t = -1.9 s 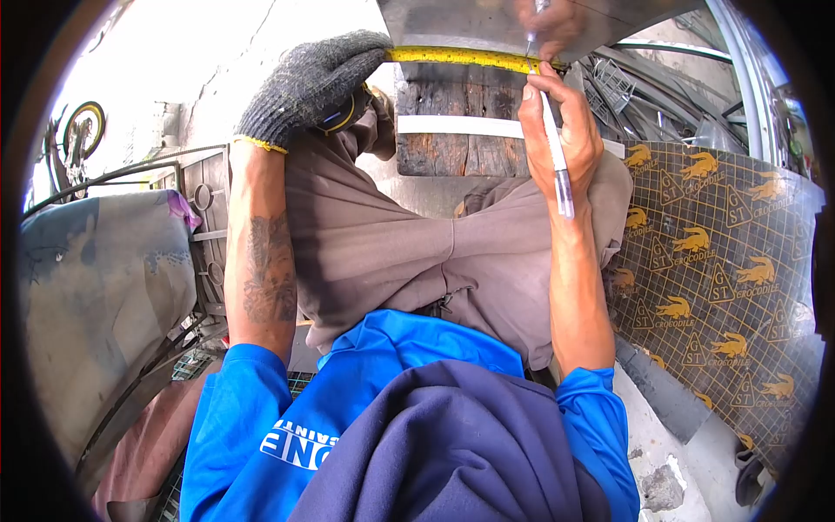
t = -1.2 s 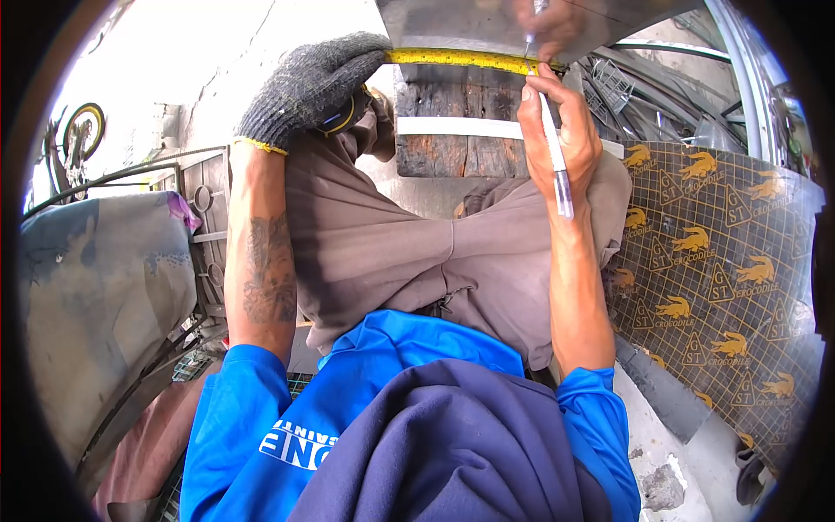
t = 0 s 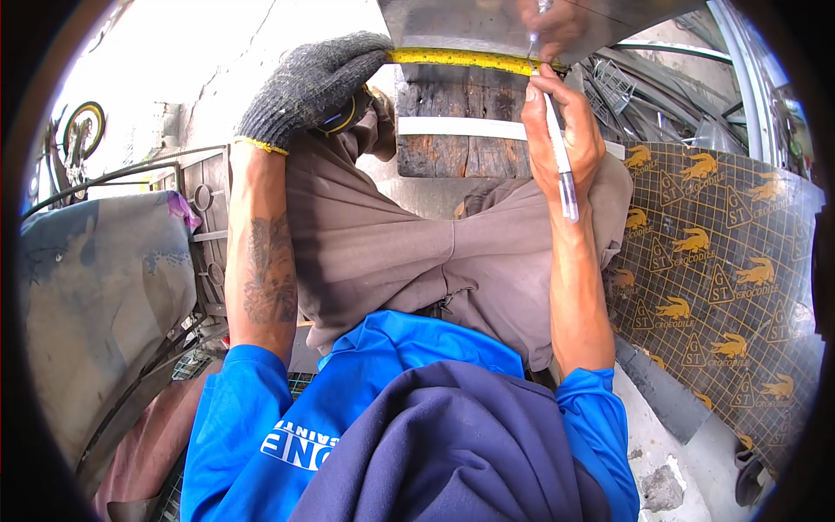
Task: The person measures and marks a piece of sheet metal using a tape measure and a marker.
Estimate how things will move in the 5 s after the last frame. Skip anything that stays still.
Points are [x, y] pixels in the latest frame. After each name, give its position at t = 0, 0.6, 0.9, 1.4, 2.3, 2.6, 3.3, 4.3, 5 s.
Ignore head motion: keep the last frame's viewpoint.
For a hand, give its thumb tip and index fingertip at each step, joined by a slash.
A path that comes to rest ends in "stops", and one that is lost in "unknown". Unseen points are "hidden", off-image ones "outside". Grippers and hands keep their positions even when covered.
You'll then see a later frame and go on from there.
yellow tape measure: [444, 56] [444, 56] [445, 56] [448, 57] [462, 58] stops
white marker pen: [560, 151] [559, 150] [560, 151] [570, 159] [580, 130] stops
right hand: [526, 97]/[539, 82] [526, 97]/[537, 83] [526, 97]/[537, 81] [545, 100]/[554, 91] [563, 78]/[571, 70] stops

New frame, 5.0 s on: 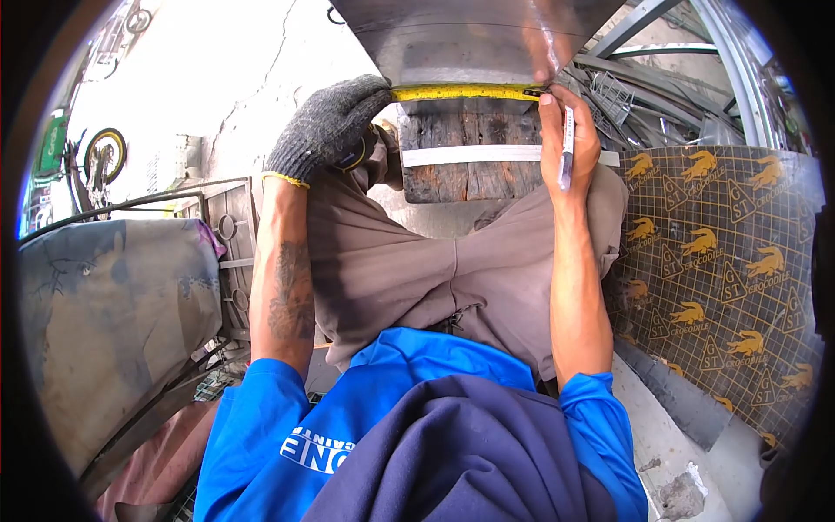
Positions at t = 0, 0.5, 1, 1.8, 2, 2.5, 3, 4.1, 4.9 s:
white marker pen: [568, 146] [576, 160] [551, 173] [523, 178] [529, 174] [527, 174] [525, 174] [476, 177] [470, 166]
right hand: [543, 100]/[550, 91] [564, 104]/[561, 95] [530, 128]/[537, 113] [497, 141]/[495, 126] [504, 136]/[501, 122] [502, 137]/[498, 122] [499, 136]/[494, 124] [451, 148]/[437, 132] [446, 138]/[438, 119]

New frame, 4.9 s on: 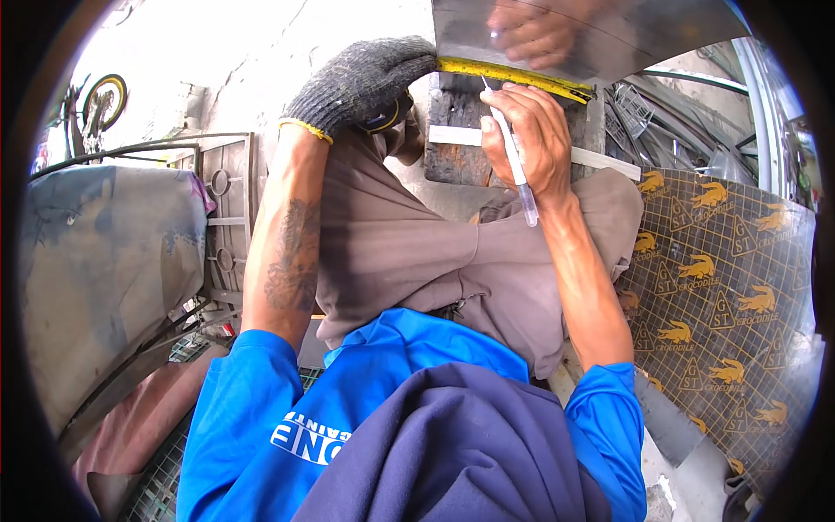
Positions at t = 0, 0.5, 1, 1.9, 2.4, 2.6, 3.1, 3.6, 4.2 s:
white marker pen: [511, 154] [512, 150] [513, 148] [514, 141] [516, 139] [516, 139] [516, 140] [515, 140] [558, 158]
right hand: [490, 120]/[489, 99] [492, 117]/[507, 105] [491, 113]/[509, 104] [491, 104]/[505, 95] [491, 103]/[505, 94] [491, 104]/[508, 95] [492, 103]/[505, 96] [491, 104]/[504, 95] [534, 118]/[554, 112]

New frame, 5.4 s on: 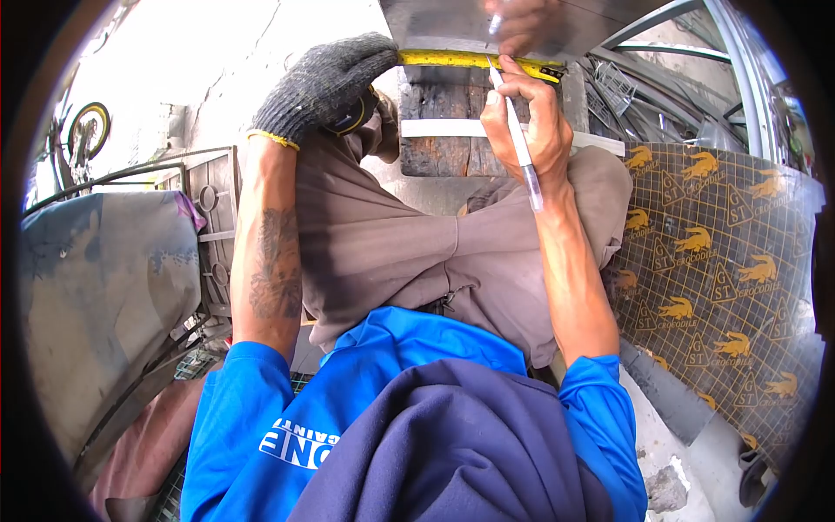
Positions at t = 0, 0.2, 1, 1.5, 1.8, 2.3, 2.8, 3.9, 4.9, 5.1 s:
yellow tape measure: [454, 59] [454, 59] [453, 59] [454, 59] [452, 60] [454, 60] [466, 76] [458, 72] [487, 85] [455, 71]
white marker pen: [517, 136] [516, 135] [516, 131] [516, 133] [517, 132] [528, 142] [600, 153] [585, 146] [589, 148] [558, 147]
left hand: [387, 61]/[391, 50] [386, 61]/[388, 51] [389, 61]/[389, 47] [386, 60]/[386, 48] [387, 61]/[387, 50] [390, 62]/[385, 51] [394, 87]/[398, 77] [381, 71]/[360, 70] [422, 96]/[404, 101] [412, 86]/[404, 83]
right hand: [492, 96]/[507, 85] [492, 96]/[508, 84] [491, 95]/[509, 84] [491, 95]/[506, 85] [489, 95]/[505, 84] [503, 100]/[521, 90] [596, 104]/[610, 93] [572, 100]/[571, 93] [594, 99]/[583, 88] [543, 100]/[545, 94]

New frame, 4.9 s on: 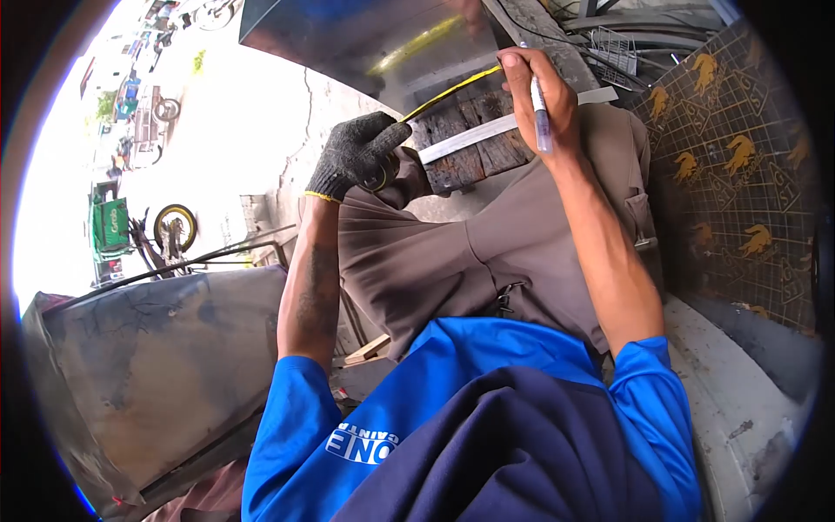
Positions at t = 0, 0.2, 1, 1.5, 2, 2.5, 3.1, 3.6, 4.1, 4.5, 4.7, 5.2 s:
yellow tape measure: [437, 98] [426, 99] [423, 96] [419, 94] [418, 91] [417, 90] [419, 89] [418, 90] [419, 89] [414, 92] [406, 95] [409, 81]
white marker pen: [538, 100] [510, 114] [534, 105] [491, 100] [492, 98] [492, 100] [493, 99] [493, 99] [494, 99] [488, 103] [482, 110] [448, 138]
left hand: [404, 128]/[398, 137] [397, 124]/[397, 124] [389, 117]/[386, 118] [394, 115]/[383, 117] [396, 107]/[388, 103] [395, 104]/[389, 105] [396, 102]/[387, 108] [395, 100]/[389, 106] [395, 100]/[389, 106] [385, 111]/[369, 121] [370, 112]/[356, 114] [358, 86]/[358, 79]
right hand: [507, 59]/[504, 57] [472, 85]/[479, 80] [509, 55]/[506, 58] [459, 80]/[472, 69] [459, 76]/[473, 65] [459, 75]/[473, 67] [460, 77]/[474, 67] [459, 78]/[472, 65] [460, 79]/[474, 66] [464, 83]/[468, 71] [462, 91]/[468, 78] [437, 104]/[460, 95]

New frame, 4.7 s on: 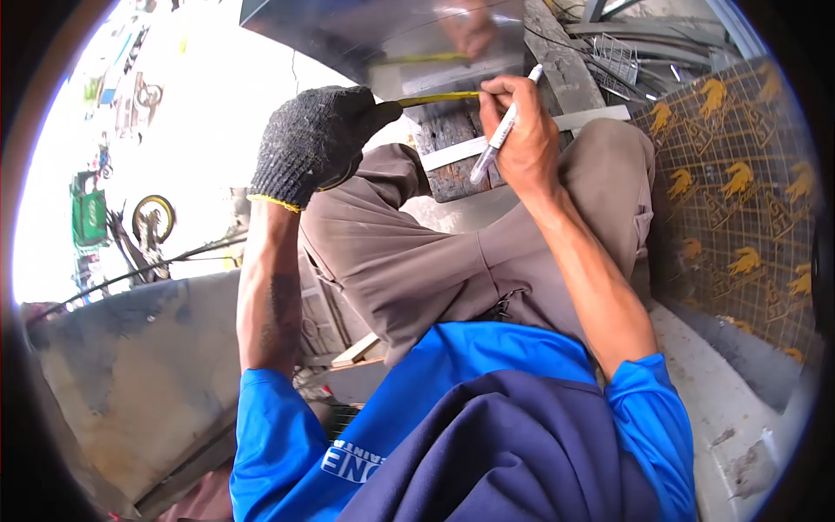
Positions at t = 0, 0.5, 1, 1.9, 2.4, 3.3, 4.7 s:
yellow tape measure: [425, 99] [432, 85] [443, 70] [441, 74] [446, 76] [415, 147] outside
white marker pen: [506, 124] [464, 148] [460, 138] [455, 130] [457, 130] [475, 155] [518, 84]
bent sheet metal piece: [404, 37] [404, 37] [404, 37] [404, 37] [404, 37] [404, 37] outside
left hand: [385, 115]/[365, 115] [381, 87]/[379, 78] [456, 59]/[409, 46] [452, 64]/[439, 32] [457, 66]/[461, 34] [426, 96]/[450, 80] unknown
right hand: [485, 101]/[496, 89] [456, 111]/[480, 103] [455, 98]/[478, 95] [451, 91]/[479, 87] [453, 90]/[482, 88] [473, 104]/[490, 97] [494, 51]/[512, 59]

